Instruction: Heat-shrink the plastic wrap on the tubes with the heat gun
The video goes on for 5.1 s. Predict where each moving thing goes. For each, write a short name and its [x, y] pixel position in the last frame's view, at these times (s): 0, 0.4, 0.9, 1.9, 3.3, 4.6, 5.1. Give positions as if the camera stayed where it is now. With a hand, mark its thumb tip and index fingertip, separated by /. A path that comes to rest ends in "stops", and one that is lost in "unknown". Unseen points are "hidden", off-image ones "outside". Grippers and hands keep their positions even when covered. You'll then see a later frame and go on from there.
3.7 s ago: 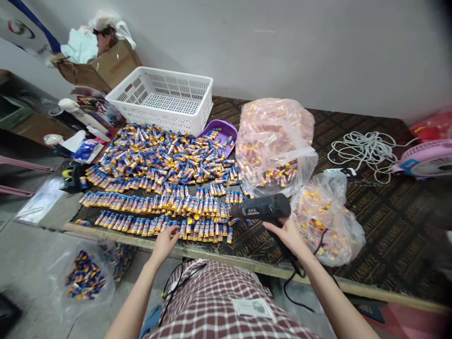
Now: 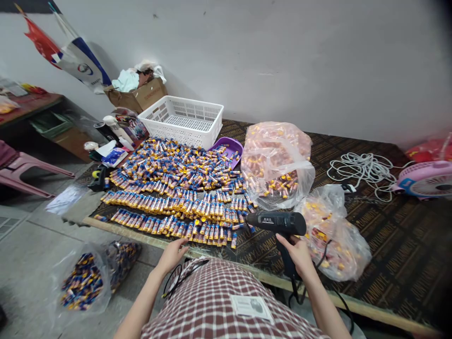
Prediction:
black heat gun: [281, 225] [266, 221] [231, 209] [153, 201] [91, 183] [109, 193] [124, 195]
left hand: [187, 247]/[189, 241] [183, 252]/[185, 247] [159, 263]/[163, 256] [89, 245]/[97, 240] [60, 223]/[69, 219] [104, 184]/[110, 184] [118, 177]/[121, 174]
right hand: [279, 236]/[278, 235] [264, 231]/[262, 229] [228, 220]/[230, 217] [142, 212]/[155, 210] [78, 192]/[94, 193] [92, 203]/[111, 204] unknown

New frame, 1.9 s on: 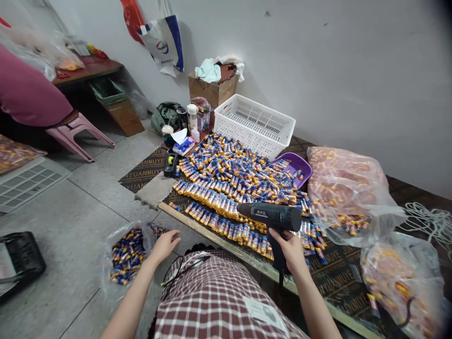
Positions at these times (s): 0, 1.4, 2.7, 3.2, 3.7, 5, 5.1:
black heat gun: [275, 219] [201, 179] [233, 199] [253, 206] [275, 214] [253, 208] [245, 206]
left hand: [179, 238]/[180, 234] [145, 205]/[150, 202] [182, 174]/[185, 174] [195, 170]/[195, 167] [191, 165]/[192, 166] [205, 194]/[202, 183] [206, 195]/[204, 184]
right hand: [270, 230]/[270, 227] [194, 187]/[199, 189] [221, 207]/[228, 209] unknown

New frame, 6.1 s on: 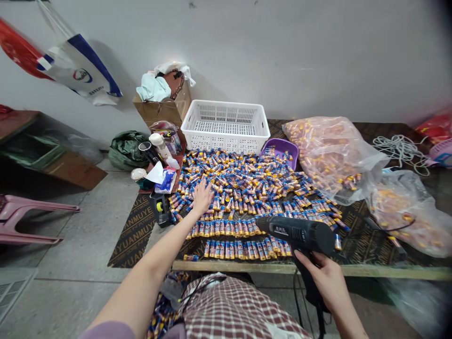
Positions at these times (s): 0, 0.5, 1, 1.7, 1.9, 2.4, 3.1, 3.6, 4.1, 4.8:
black heat gun: [302, 238] [257, 210] [232, 228] [346, 277] [365, 267] [336, 226] [399, 232] [379, 230] [396, 229] [381, 221]
left hand: [213, 194]/[213, 185] [174, 228]/[173, 222] [175, 239]/[175, 233] [235, 235]/[237, 226] [257, 240]/[265, 231] [238, 200]/[232, 192] [251, 215]/[248, 213] [256, 200]/[262, 202] [251, 195]/[237, 190] [260, 227]/[254, 224]
right hand: [296, 253]/[296, 246] [254, 223]/[254, 220] [235, 243]/[234, 239] [337, 290]/[337, 282] [357, 282]/[355, 274] [342, 242]/[334, 238] [396, 244]/[391, 243] [381, 247]/[372, 241] [397, 244]/[388, 238] [390, 235]/[377, 232]

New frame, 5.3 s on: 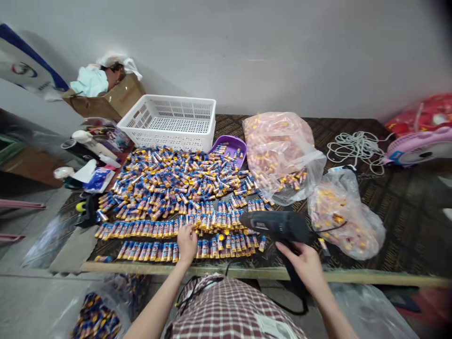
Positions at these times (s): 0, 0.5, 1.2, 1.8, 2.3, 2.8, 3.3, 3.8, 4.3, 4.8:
black heat gun: [280, 228] [342, 247] [290, 229] [224, 217] [262, 228] [303, 217] [303, 228] [251, 219] [158, 227] [103, 219]
left hand: [194, 230]/[197, 227] [227, 200]/[233, 194] [186, 187]/[186, 179] [155, 219]/[154, 213] [170, 230]/[169, 225] [188, 233]/[186, 229] [193, 240]/[193, 236] [171, 250]/[171, 245] [85, 281]/[88, 275] [55, 288]/[60, 282]
right hand: [278, 244]/[278, 239] [338, 260]/[337, 260] [287, 243]/[287, 237] [223, 231]/[223, 227] [261, 243]/[259, 237] [301, 228]/[301, 228] [302, 243]/[300, 237] [253, 233]/[253, 231] [153, 243]/[164, 237] [97, 234]/[112, 228]

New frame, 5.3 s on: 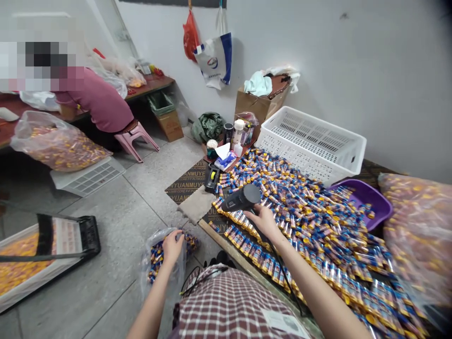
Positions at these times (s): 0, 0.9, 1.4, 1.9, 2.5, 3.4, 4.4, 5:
black heat gun: [244, 200] [281, 223] [339, 267] [357, 290] [364, 301] [268, 209] [368, 292] outside
left hand: [182, 235]/[183, 232] [216, 209]/[221, 208] [241, 218]/[237, 204] [258, 203]/[254, 189] [268, 195]/[274, 188] [182, 231]/[182, 225] [231, 223]/[234, 222] [289, 232]/[304, 236]
right hand: [247, 211]/[246, 211] [283, 238]/[280, 237] [336, 284]/[331, 280] [351, 307]/[347, 302] [355, 314]/[352, 311] [268, 220]/[266, 219] [359, 306]/[353, 306] outside

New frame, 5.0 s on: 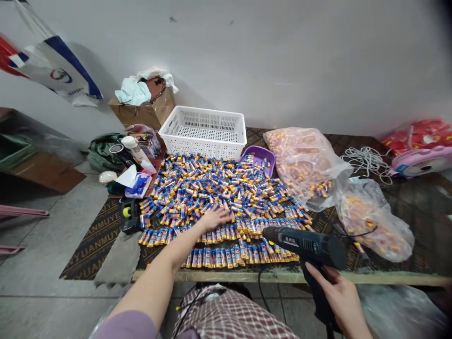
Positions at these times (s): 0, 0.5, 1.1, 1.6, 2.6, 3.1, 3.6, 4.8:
black heat gun: [309, 250] [259, 231] [219, 228] [181, 221] [264, 232] [303, 229] [382, 238] [365, 232]
left hand: [220, 219]/[231, 214] [182, 210]/[179, 201] [119, 271]/[116, 263] [99, 296]/[98, 287] [137, 265]/[138, 259] [179, 252]/[178, 247] [289, 238]/[291, 227] [275, 229]/[280, 222]
right hand: [308, 267]/[308, 261] [261, 245]/[260, 244] [220, 242]/[221, 238] [182, 235]/[186, 231] [263, 248]/[266, 247] [306, 245]/[304, 246] [388, 252]/[380, 249] [371, 244]/[361, 241]

